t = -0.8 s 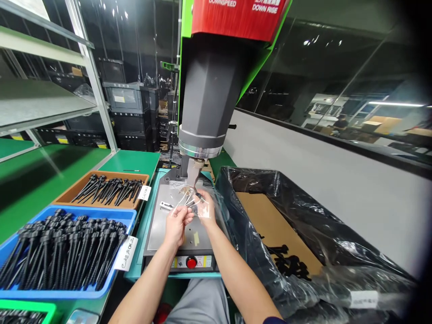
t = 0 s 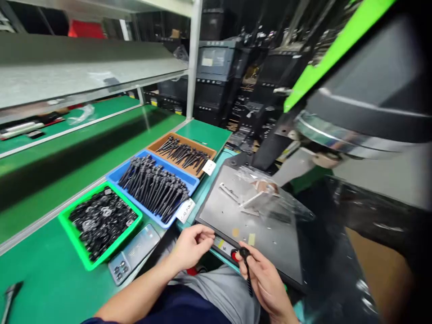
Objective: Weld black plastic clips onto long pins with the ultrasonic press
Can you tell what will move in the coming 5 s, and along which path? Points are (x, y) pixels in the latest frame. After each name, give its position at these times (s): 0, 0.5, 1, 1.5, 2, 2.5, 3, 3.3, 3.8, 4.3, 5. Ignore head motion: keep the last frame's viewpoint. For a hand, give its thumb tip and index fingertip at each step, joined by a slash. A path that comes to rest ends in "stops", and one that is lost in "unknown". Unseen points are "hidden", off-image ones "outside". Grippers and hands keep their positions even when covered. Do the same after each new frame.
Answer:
long black plastic pin: (248, 271) (230, 264) (231, 270) (213, 241) (215, 240) (220, 239) (250, 274) (252, 275) (262, 232) (271, 197) (267, 194)
small black plastic clip: hidden (128, 215) (128, 207) (212, 233) (214, 234) (220, 234) hidden hidden hidden hidden hidden
clear plastic film: (273, 196) (273, 196) (273, 196) (273, 196) (273, 196) (273, 196) (273, 196) (271, 196) (273, 195) (267, 191) (263, 190)
left hand: (216, 241)/(217, 235) (127, 217)/(131, 211) (130, 211)/(130, 203) (208, 236)/(209, 231) (210, 237)/(214, 233) (216, 240)/(222, 235) (249, 225)/(246, 217) (257, 210)/(252, 203) (264, 207)/(259, 201) (261, 209)/(247, 190) (265, 208)/(251, 189)
right hand: (249, 255)/(241, 243) (227, 247)/(220, 238) (228, 250)/(221, 241) (214, 245)/(215, 235) (216, 244)/(217, 237) (219, 243)/(219, 232) (252, 249)/(248, 241) (257, 251)/(250, 243) (252, 213)/(244, 210) (273, 199)/(276, 191) (276, 184)/(273, 178)

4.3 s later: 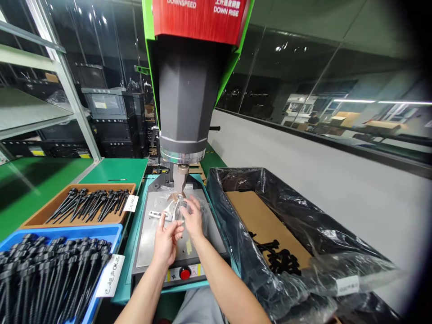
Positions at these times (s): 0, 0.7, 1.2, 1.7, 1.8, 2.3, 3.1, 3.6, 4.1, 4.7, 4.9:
left hand: (177, 221)/(166, 211) (178, 219)/(167, 209) (178, 222)/(166, 212) (175, 226)/(162, 215) (175, 227)/(161, 216) (175, 226)/(161, 217) (181, 236)/(173, 229) (143, 280)/(130, 271) (142, 280)/(133, 272) (138, 280)/(127, 273) (161, 279)/(155, 268)
right hand: (183, 207)/(183, 200) (180, 196)/(178, 191) (179, 198)/(180, 192) (185, 213)/(186, 198) (186, 213)/(187, 198) (186, 220)/(185, 211) (197, 232)/(196, 229) (223, 258)/(227, 245) (222, 265)/(230, 249) stops

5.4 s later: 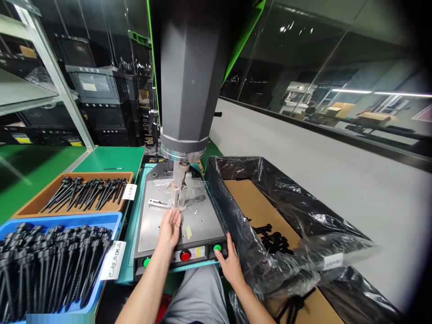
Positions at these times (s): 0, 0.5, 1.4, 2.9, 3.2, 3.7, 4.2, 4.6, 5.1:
long black plastic pin: (178, 197) (178, 197) (178, 194) (173, 239) (168, 238) (24, 320) outside outside outside
left hand: (172, 211)/(173, 210) (164, 213)/(162, 215) (168, 205)/(166, 208) (167, 237)/(162, 233) (169, 252)/(165, 249) (48, 302)/(41, 290) outside outside outside
right hand: (218, 249)/(228, 233) (220, 242)/(224, 232) (179, 187)/(180, 181) (170, 244)/(172, 231) (166, 235)/(169, 225) (165, 243)/(164, 236) (169, 247)/(168, 242) (196, 241)/(196, 235) (193, 244)/(194, 240)

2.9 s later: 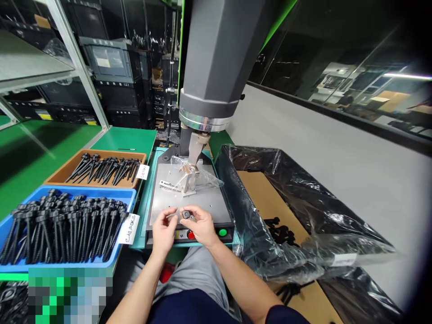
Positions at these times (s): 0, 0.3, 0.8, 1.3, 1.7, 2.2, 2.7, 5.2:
long black plastic pin: (186, 216) (181, 215) (65, 261) (29, 247) (18, 254) (19, 244) (27, 246) hidden
left hand: (178, 215)/(174, 210) (180, 227)/(176, 225) (80, 252)/(74, 242) (37, 241)/(33, 240) (24, 249)/(25, 247) (37, 231)/(27, 239) (46, 233)/(34, 239) outside
right hand: (182, 221)/(184, 210) (178, 213)/(181, 205) (176, 220)/(175, 214) (180, 223)/(179, 220) (205, 222)/(205, 217) (202, 224)/(203, 221) (202, 227)/(202, 223) unknown

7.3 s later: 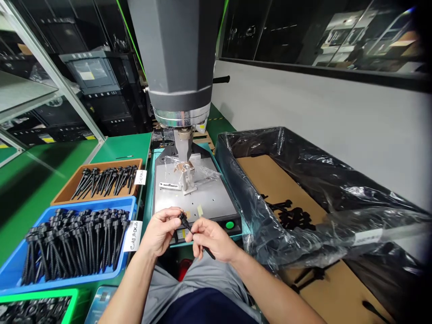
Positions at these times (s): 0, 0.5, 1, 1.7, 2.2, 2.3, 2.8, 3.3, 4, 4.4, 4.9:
long black plastic pin: (197, 237) (195, 238) (204, 241) (194, 232) (187, 204) (185, 199) (188, 175) stops
small black plastic clip: (182, 217) (182, 219) (193, 219) hidden hidden hidden hidden hidden hidden hidden hidden
clear plastic film: (189, 172) (189, 172) (189, 172) (188, 174) (184, 176) stops
left hand: (181, 221)/(177, 213) (182, 225)/(181, 215) (193, 224)/(194, 216) (176, 185)/(175, 183) (179, 188)/(169, 179) (178, 188)/(168, 179) (180, 188)/(171, 179) (181, 187)/(171, 178) (180, 185)/(171, 177) (180, 187)/(171, 178) (183, 188)/(173, 180)
right hand: (195, 236)/(193, 234) (191, 233)/(189, 228) (196, 218)/(192, 219) (183, 208)/(182, 212) (177, 189)/(174, 187) (180, 186)/(179, 181) (187, 176)/(188, 170) (185, 170)/(187, 165) (185, 165)/(185, 161) (183, 167)/(185, 163) (195, 169)/(196, 161)

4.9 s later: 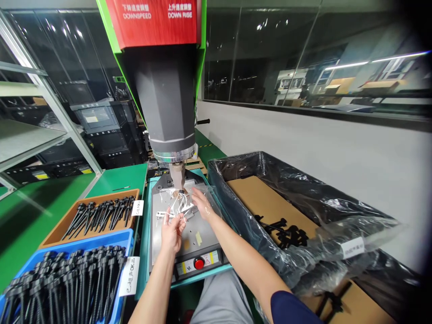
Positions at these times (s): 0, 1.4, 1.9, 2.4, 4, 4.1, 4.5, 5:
long black plastic pin: (183, 201) (183, 201) (183, 201) (183, 201) (180, 207) (181, 205) (185, 198) (188, 215)
left hand: (180, 215)/(170, 208) (159, 271)/(147, 265) unknown
right hand: (191, 195)/(191, 188) (234, 243)/(238, 231) (235, 255)/(240, 238) (235, 255)/(241, 238) (178, 232)/(175, 228) unknown

